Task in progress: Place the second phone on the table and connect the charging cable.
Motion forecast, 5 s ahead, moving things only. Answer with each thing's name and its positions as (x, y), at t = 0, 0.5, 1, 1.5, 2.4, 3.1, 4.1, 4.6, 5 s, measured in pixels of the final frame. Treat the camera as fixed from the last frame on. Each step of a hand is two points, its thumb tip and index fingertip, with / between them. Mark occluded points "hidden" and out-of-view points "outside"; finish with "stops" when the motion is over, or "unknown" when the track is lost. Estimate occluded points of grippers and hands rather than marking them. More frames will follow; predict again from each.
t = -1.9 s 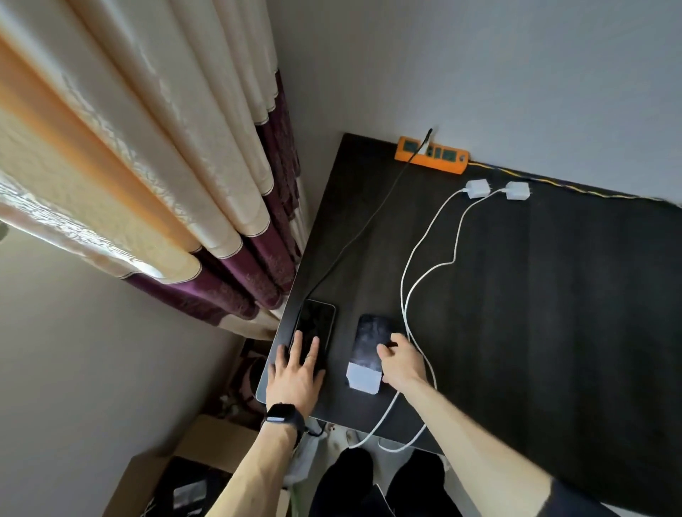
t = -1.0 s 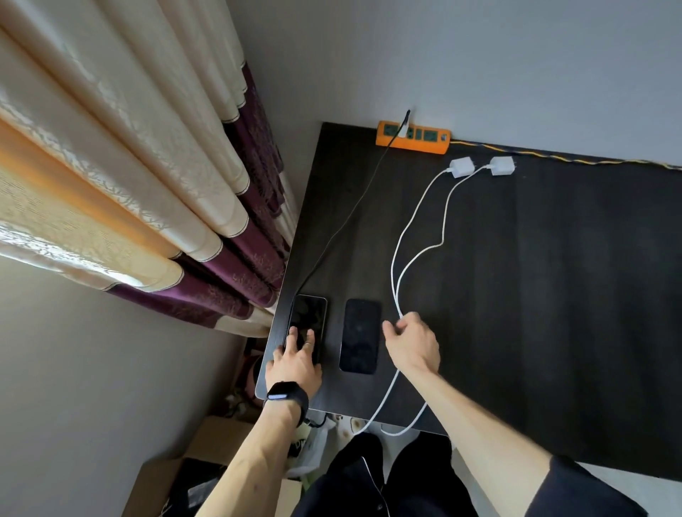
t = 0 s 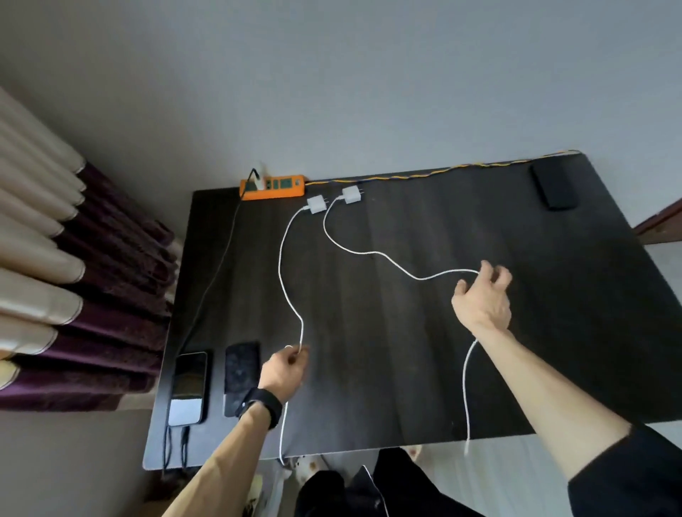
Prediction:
white charger with long cable: (317, 204) (321, 205) (304, 271) (328, 314) (326, 248) (292, 177) (279, 177) (284, 186) (282, 186)
left hand: (306, 353)/(310, 357) (321, 369)/(326, 378) (308, 317)/(315, 319) (311, 364)/(316, 368) (275, 277)/(261, 256) (273, 262)/(260, 245) (276, 264)/(262, 247) (248, 184)/(233, 168) (263, 185)/(260, 172)
right hand: (465, 282)/(484, 268) (321, 300)/(317, 305) (354, 385)/(350, 400) (317, 314)/(320, 323) (309, 241)/(317, 239) (277, 182)/(286, 169) (268, 178)/(270, 165) (271, 189)/(283, 177) (276, 190)/(283, 174)

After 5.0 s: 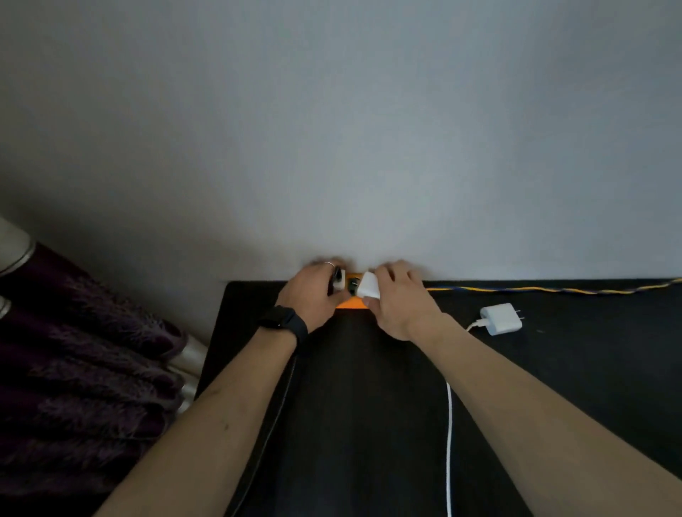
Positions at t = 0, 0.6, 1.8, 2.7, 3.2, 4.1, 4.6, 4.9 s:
white charger with long cable: (369, 285) (370, 288) (349, 283) (339, 283) (355, 402) hidden hidden hidden
small white charger with black cable: (339, 279) (314, 274) (329, 280) stops
left hand: (348, 291)/(341, 266) (326, 289)/(322, 264) (336, 286)/(327, 258) (315, 412)/(304, 361) outside unknown
right hand: (366, 299)/(377, 270) (368, 302)/(376, 272) (362, 282)/(355, 260) outside/(452, 496) outside unknown

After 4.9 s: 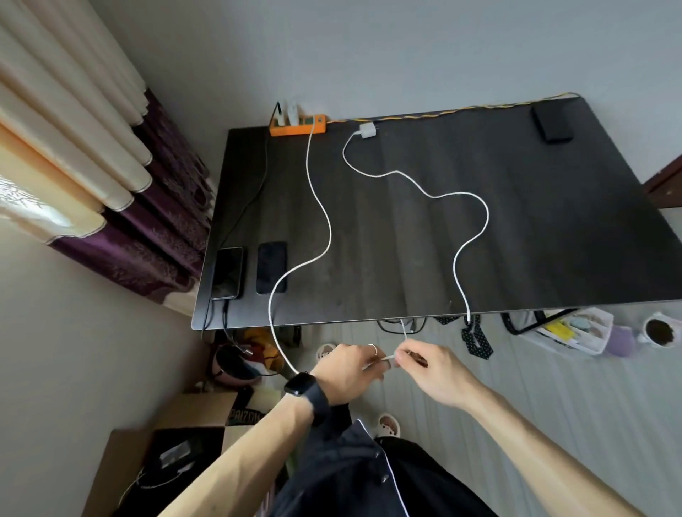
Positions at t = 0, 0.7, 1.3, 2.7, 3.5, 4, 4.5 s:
black smartphone: (272, 268) (272, 268) (272, 268) (278, 266) (235, 250) (268, 252) (272, 249)
white charger with long cable: (293, 115) (292, 116) (289, 116) (269, 106) (258, 100) stops
left hand: (385, 365)/(383, 365) (352, 374)/(341, 332) (334, 357)/(329, 370) (285, 273)/(265, 259) (226, 227)/(228, 236) (254, 225)/(259, 239) (259, 221)/(266, 236)
right hand: (397, 354)/(401, 368) (414, 343)/(439, 362) (416, 289)/(415, 291) (308, 286)/(312, 294) (271, 281)/(273, 290) (290, 246)/(287, 249) (284, 246)/(282, 244)

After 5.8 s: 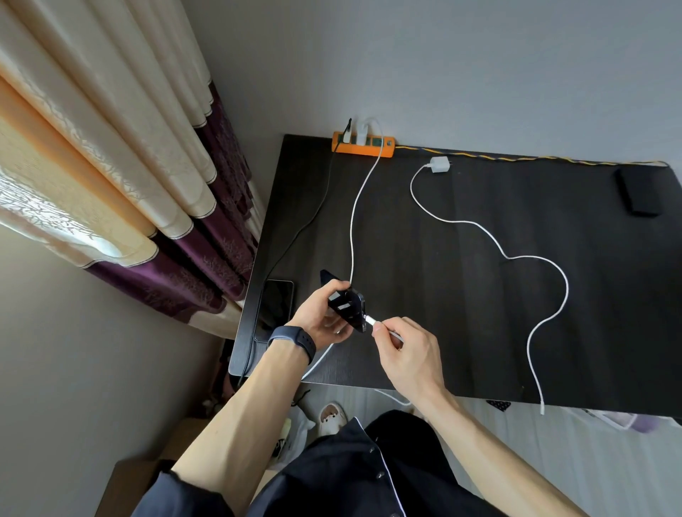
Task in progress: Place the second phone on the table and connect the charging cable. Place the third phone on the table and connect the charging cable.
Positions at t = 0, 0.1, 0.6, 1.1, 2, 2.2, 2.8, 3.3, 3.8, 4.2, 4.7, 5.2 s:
black smartphone: (345, 303) (346, 304) (346, 306) (331, 317) (327, 306) stops
left hand: (352, 286)/(348, 300) (352, 286)/(349, 299) (355, 292)/(344, 304) (349, 310)/(341, 315) (338, 320)/(306, 290) (339, 322)/(316, 296) (340, 328)/(323, 301) (340, 332)/(324, 304) (340, 325)/(326, 302) (427, 283)/(422, 256) (633, 253)/(629, 225) (681, 241)/(667, 217)
right hand: (380, 325)/(378, 338) (379, 326)/(378, 338) (377, 329)/(378, 340) (352, 354)/(361, 371) (357, 344)/(353, 329) (362, 354)/(355, 328) (365, 354)/(357, 325) (366, 356)/(357, 327) (371, 345)/(364, 319) (494, 316)/(495, 293) outside outside

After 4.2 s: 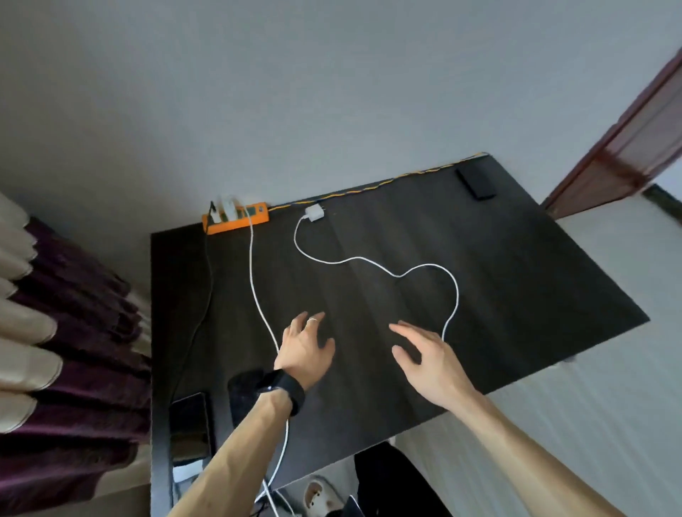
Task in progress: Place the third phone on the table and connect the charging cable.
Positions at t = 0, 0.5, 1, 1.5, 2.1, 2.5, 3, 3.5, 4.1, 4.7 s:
dark smartphone with silver rim: (475, 180) (475, 180) (475, 180) (475, 180) (478, 190) (479, 190) (510, 208) (495, 297) (367, 378) (321, 386)
left hand: (330, 341)/(319, 315) (481, 247)/(471, 224) (518, 214)/(503, 198) (510, 207)/(495, 186) (511, 202)/(483, 191) (508, 205)/(482, 193) (517, 201)/(523, 212) (533, 317)/(493, 302) (324, 418)/(293, 391) (286, 444)/(263, 409)
right hand: (396, 351)/(390, 327) (545, 264)/(544, 246) (554, 240)/(554, 225) (544, 251)/(546, 233) (543, 253)/(545, 235) (543, 254)/(546, 236) (543, 254)/(543, 236) (510, 288)/(506, 299) (377, 377)/(376, 370) (329, 384)/(337, 383)

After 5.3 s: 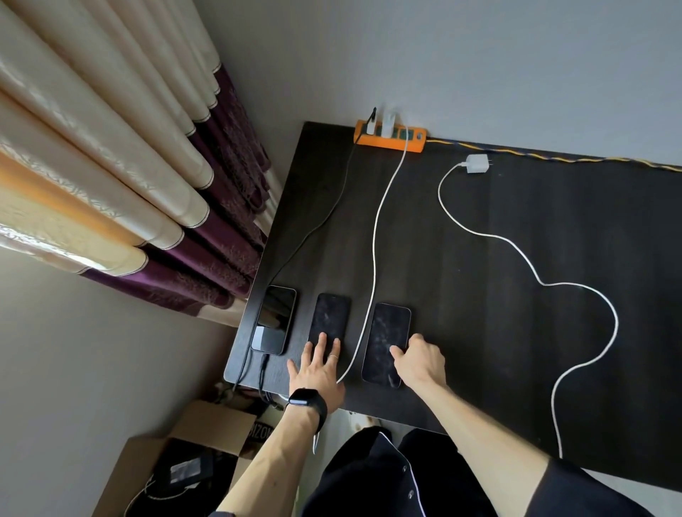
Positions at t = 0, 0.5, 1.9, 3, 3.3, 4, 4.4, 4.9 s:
white charger with cable: (477, 163) (477, 163) (478, 163) (413, 125) (408, 126) (402, 128) stops
dark smartphone with silver rim: (387, 343) (384, 344) (385, 316) stops
left hand: (341, 380)/(335, 337) (336, 381)/(334, 338) (364, 241)/(358, 216) stops
right hand: (395, 346)/(411, 350) (385, 345)/(413, 339) (474, 187)/(473, 151) (413, 128)/(415, 115) (412, 128)/(412, 115) (403, 131)/(404, 123) stops

